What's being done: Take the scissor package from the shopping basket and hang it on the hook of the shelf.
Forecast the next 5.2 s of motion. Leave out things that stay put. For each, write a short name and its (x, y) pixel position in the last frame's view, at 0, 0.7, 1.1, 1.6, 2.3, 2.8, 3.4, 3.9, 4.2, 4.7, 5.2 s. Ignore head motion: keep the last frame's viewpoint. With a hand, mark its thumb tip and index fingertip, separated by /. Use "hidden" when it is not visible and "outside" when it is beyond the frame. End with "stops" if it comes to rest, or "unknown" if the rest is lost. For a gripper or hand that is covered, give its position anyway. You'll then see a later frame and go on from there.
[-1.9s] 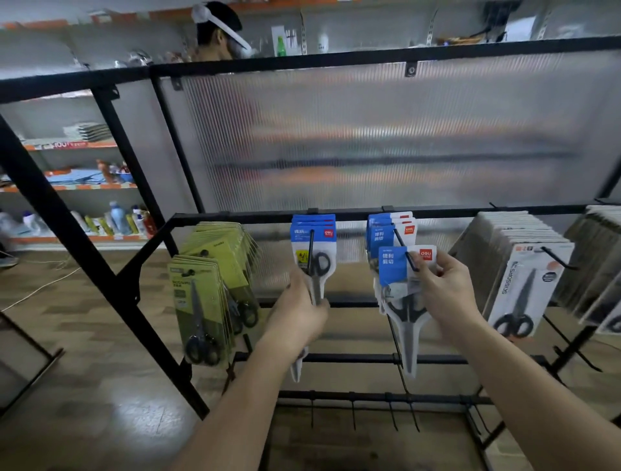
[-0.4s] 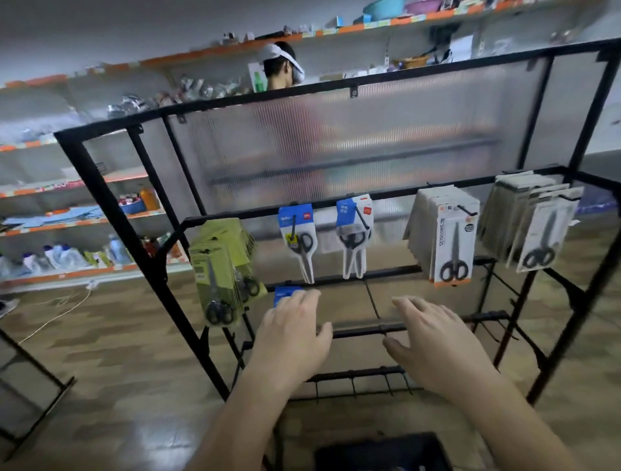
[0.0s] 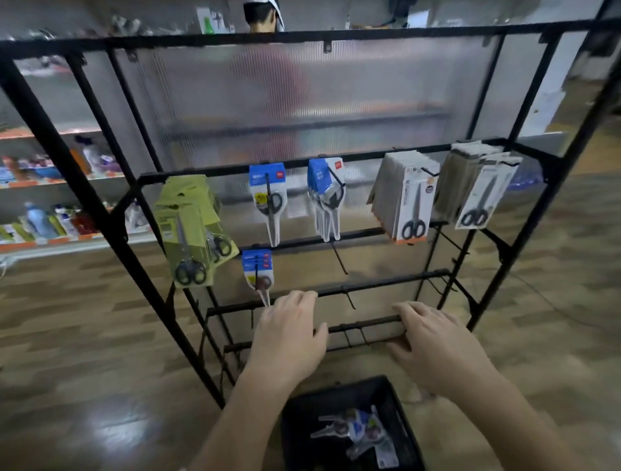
red scissors package: hidden hidden (354, 402) (345, 429) (339, 440) (343, 372) (301, 259) (292, 281) (271, 309) (257, 305) (254, 299)
red scissors package: hidden hidden (374, 407) (374, 433) (378, 438) (387, 383) (365, 251) (352, 270) (323, 298) (301, 306) (287, 310)
left hand: (327, 313)/(317, 283) (366, 360)/(353, 336) (351, 416)/(343, 404) (344, 433)/(333, 418) (339, 445)/(333, 442) (337, 369)/(345, 372) (290, 234)/(299, 239) (270, 258)/(275, 258) (255, 296)/(258, 293) (247, 294)/(250, 297) (251, 290)/(254, 298)
right hand: (382, 334)/(389, 302) (409, 368)/(408, 351) (386, 428)/(387, 416) (365, 423)/(378, 442) (368, 442)/(378, 447) (377, 391)/(382, 377) (364, 245)/(363, 231) (353, 238)/(345, 242) (321, 271)/(316, 271) (300, 280)/(296, 281) (288, 287)/(284, 284)

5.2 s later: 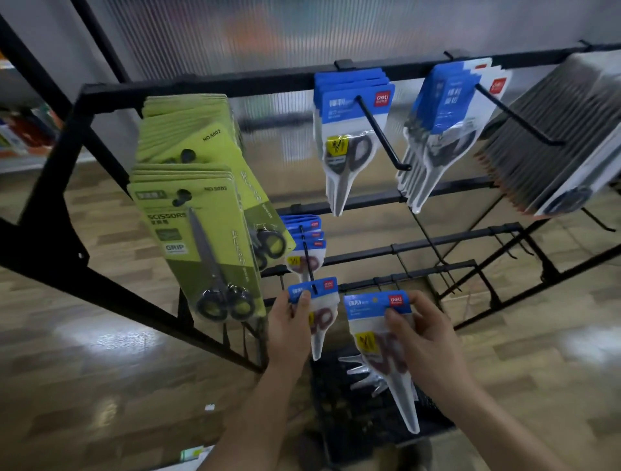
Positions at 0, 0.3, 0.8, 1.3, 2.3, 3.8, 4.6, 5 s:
red scissors package: (318, 313) (309, 268) (310, 261) (304, 260) hidden hidden hidden hidden
red scissors package: (383, 345) (366, 342) (344, 332) (320, 323) (315, 255) stops
left hand: (306, 291)/(310, 300) (297, 264)/(303, 269) (288, 267)/(289, 268) (291, 324)/(293, 306) (370, 328)/(360, 307) (523, 379)/(502, 340) (401, 383)/(394, 373) (373, 370)/(368, 353)
right hand: (388, 313)/(383, 310) (373, 319)/(368, 315) (349, 306)/(346, 305) (325, 292)/(323, 295) (417, 328)/(418, 287) (558, 396)/(551, 356) (416, 390)/(421, 391) (392, 374)/(394, 385)

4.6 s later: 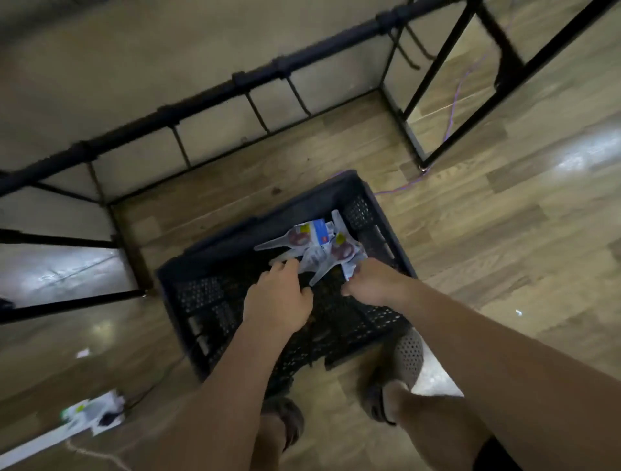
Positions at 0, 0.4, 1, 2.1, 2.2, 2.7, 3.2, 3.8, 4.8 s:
red scissors package: (342, 253) (343, 250) (341, 268) hidden hidden hidden hidden hidden hidden
left hand: (309, 285)/(297, 268) (304, 255)/(294, 232) (302, 248)/(303, 240) unknown
right hand: (342, 287)/(353, 287) (334, 252)/(340, 264) (334, 259)/(341, 265) unknown

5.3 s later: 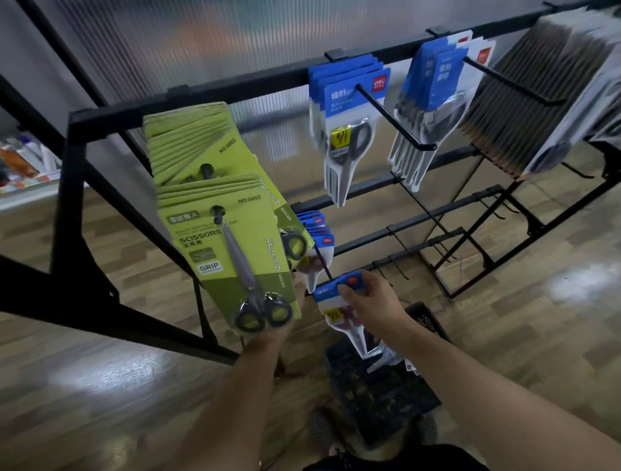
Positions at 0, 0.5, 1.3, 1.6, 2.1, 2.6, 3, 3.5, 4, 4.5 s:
red scissors package: (344, 309) (326, 281) (305, 250) stops
right hand: (343, 288)/(342, 292) (328, 266)/(326, 270) (459, 304)/(454, 266) (567, 327)/(552, 293) outside (583, 369)/(565, 331) (531, 375)/(518, 341) (495, 356)/(487, 344) (416, 373)/(409, 350) (416, 366)/(410, 356)

